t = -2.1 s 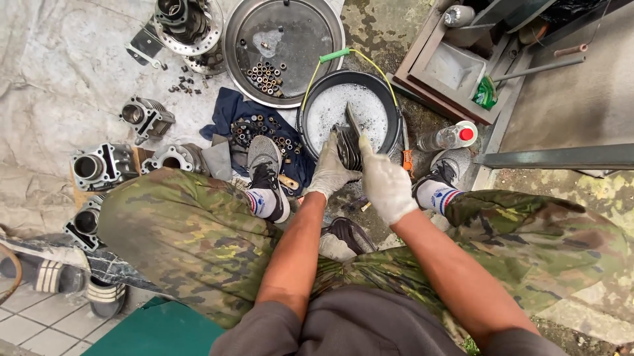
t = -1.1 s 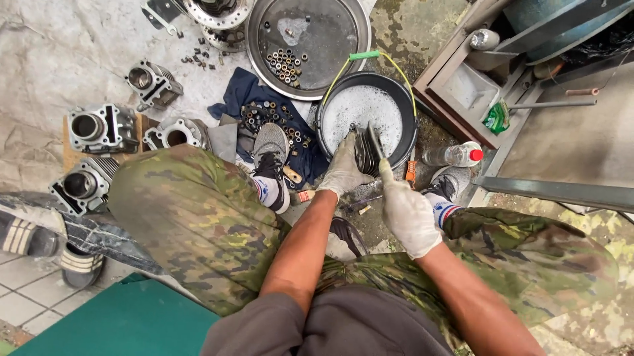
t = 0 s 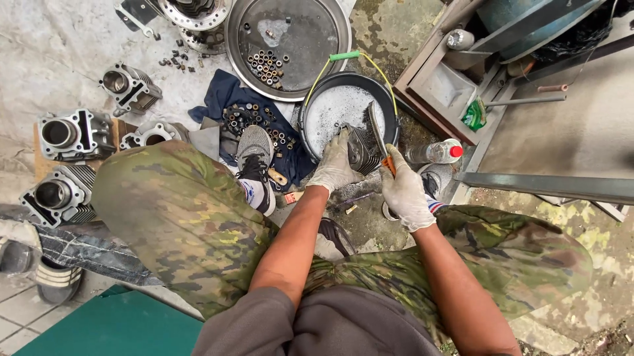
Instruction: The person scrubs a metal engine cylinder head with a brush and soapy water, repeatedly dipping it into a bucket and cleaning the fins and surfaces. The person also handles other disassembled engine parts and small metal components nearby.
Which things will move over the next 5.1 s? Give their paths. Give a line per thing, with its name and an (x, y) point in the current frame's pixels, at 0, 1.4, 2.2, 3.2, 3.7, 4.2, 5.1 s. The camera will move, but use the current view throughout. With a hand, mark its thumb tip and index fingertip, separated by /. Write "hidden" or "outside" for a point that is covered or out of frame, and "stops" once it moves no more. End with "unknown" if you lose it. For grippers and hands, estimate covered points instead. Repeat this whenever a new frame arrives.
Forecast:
finned metal engine cylinder: (362, 150) (340, 154) (342, 151) (342, 150) (342, 156) stops
wire brush with orange handle: (380, 141) (383, 142) (388, 165) (389, 136) (391, 152) (396, 169) (393, 152)
left hand: (362, 179)/(344, 132) (352, 172)/(335, 133) (353, 174)/(335, 132) (353, 171)/(336, 131) (357, 177)/(335, 141) (355, 179)/(338, 139) (359, 176)/(341, 146)
right hand: (383, 170)/(387, 147) (382, 176)/(380, 151) (390, 193)/(387, 166) (387, 175)/(390, 149) (390, 189)/(392, 160) (400, 204)/(399, 177) (390, 188)/(390, 161)

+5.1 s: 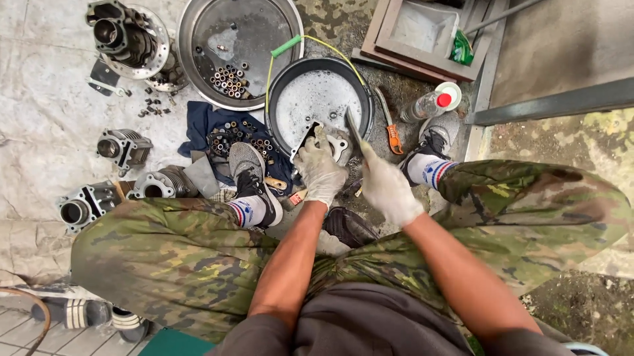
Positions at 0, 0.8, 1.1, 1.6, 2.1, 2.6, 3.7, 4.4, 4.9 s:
wire brush with orange handle: (357, 136) (352, 137) (349, 130) (346, 142) (356, 113) (343, 135) (352, 147) (358, 157) (342, 131)
left hand: (347, 162)/(320, 138) (343, 168)/(313, 134) (341, 165)/(309, 132) (338, 168)/(307, 132) (338, 168)/(307, 133) (342, 161)/(311, 131) (346, 168)/(315, 135) (342, 184)/(312, 137) (333, 180)/(314, 133)
right hand: (364, 176)/(359, 146) (362, 173)/(356, 141) (359, 172)/(354, 140) (359, 184)/(354, 151) (357, 149)/(356, 121) (362, 178)/(350, 144) (366, 182)/(356, 147) (373, 196)/(367, 164) (346, 171)/(343, 140)

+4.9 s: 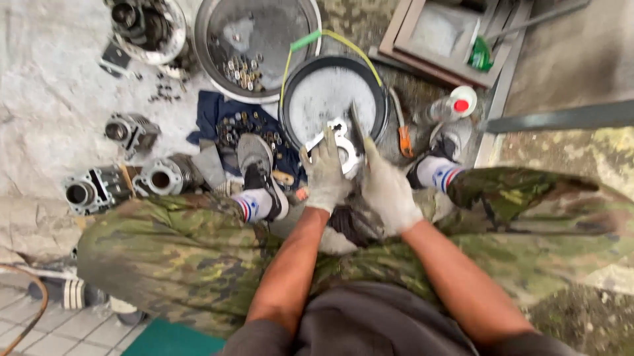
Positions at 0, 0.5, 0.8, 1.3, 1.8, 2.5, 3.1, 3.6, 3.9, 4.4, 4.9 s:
finned metal engine cylinder: (335, 147) (329, 144) (330, 144) (331, 146) (337, 147) (335, 145) (326, 141) (333, 140) (337, 146) (338, 133) (337, 116)
wire brush with orange handle: (360, 132) (344, 118) (344, 111) (349, 140) (366, 153) (354, 141) (344, 119) (356, 127) (353, 133) (412, 66) (454, 50)
left hand: (343, 180)/(327, 132) (345, 156)/(325, 130) (344, 153)/(326, 126) (339, 163)/(326, 132) (354, 180)/(331, 129) (346, 157)/(331, 125) (338, 156)/(320, 125) (345, 167)/(326, 124) (345, 165)/(329, 129) (354, 157)/(319, 115) (347, 134)/(330, 96)
right hand: (361, 172)/(359, 141) (348, 163)/(345, 135) (345, 152)/(340, 127) (354, 178)/(350, 143) (376, 185)/(372, 158) (361, 181)/(355, 145) (347, 158)/(344, 137) (360, 175)/(356, 137) (360, 172)/(356, 137) (437, 115)/(425, 77) (487, 119)/(475, 64)

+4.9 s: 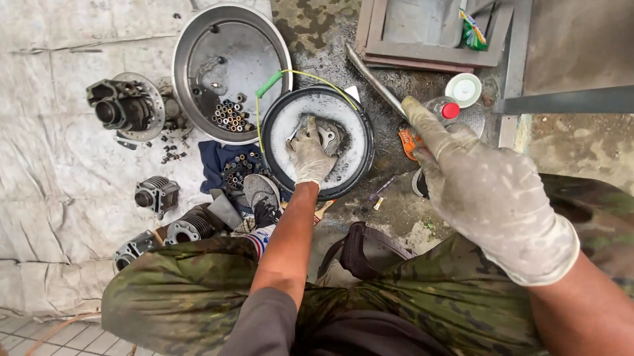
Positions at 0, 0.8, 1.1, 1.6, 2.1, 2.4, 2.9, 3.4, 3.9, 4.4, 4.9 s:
finned metal engine cylinder: (322, 137) (322, 155) (322, 163) (320, 167) (312, 176) (320, 174) (322, 181) (322, 176) (330, 172) (324, 182) (327, 177)
wire brush with orange handle: (384, 91) (370, 100) (379, 98) (346, 157) (338, 187) (318, 198) (305, 175) (330, 203) (314, 183) (317, 176) (342, 205)
left hand: (337, 152)/(309, 118) (343, 177)/(298, 132) (336, 169)/(297, 147) (295, 160)/(304, 163) (309, 170)/(291, 169) (314, 168)/(296, 164) (311, 177)/(306, 169) (303, 172)/(303, 166) (325, 171)/(314, 163) (318, 185)/(302, 173) (324, 181)/(305, 169)
right hand: (444, 160)/(412, 104) (452, 156)/(400, 105) (421, 149)/(400, 97) (371, 190)/(367, 158) (356, 217)/(351, 186) (346, 235)/(334, 200) (325, 216)/(312, 184) (352, 245)/(342, 211) (336, 220)/(325, 189) (333, 220)/(321, 182) (370, 250)/(355, 212)

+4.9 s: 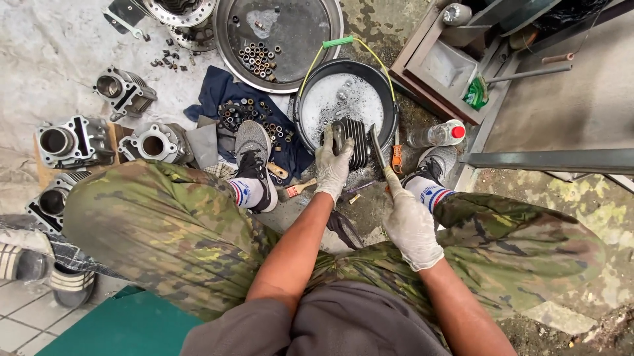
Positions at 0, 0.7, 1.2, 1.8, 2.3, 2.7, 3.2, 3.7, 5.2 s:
finned metal engine cylinder: (351, 143) (347, 146) (345, 143) (345, 147) (337, 144) (346, 149) (349, 146) (339, 149) (338, 150)
wire brush with orange handle: (379, 158) (364, 141) (364, 115) (361, 163) (354, 136) (378, 120) (390, 138) (380, 142) (359, 158)
left hand: (352, 143)/(329, 131) (345, 136)/(328, 131) (344, 136)/(328, 129) (340, 134)/(327, 129) (333, 131)/(322, 128) (342, 140)/(323, 128) (361, 158)/(330, 116) (353, 143)/(321, 115) (336, 125)/(330, 111)
right hand: (391, 203)/(386, 169) (370, 186)/(367, 145) (366, 166)/(366, 133) (373, 219)/(370, 174) (358, 185)/(359, 147) (369, 151)/(378, 126) (387, 161)/(394, 145) (374, 173)/(378, 145) (369, 198)/(368, 160)

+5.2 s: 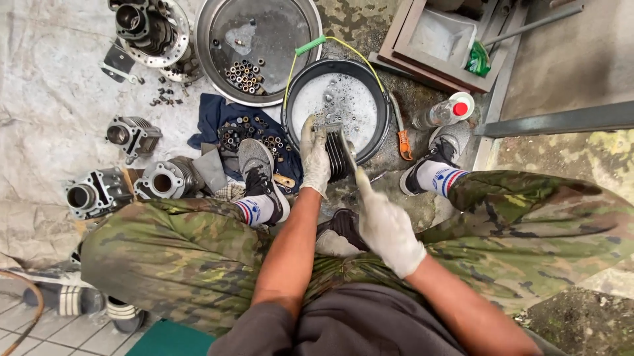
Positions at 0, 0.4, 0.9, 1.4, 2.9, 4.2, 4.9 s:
finned metal engine cylinder: (335, 152) (339, 155) (341, 150) (337, 154) (338, 157) (342, 161) (346, 161)
wire brush with orange handle: (351, 162) (357, 169) (359, 152) (345, 122) (350, 165) (352, 125) (355, 140)
right hand: (367, 201)/(361, 162) (371, 212)/(365, 169) (375, 196)/(367, 156) (358, 180)/(351, 139) (366, 214)/(357, 170) (361, 170)/(358, 134) (374, 182)/(362, 142)

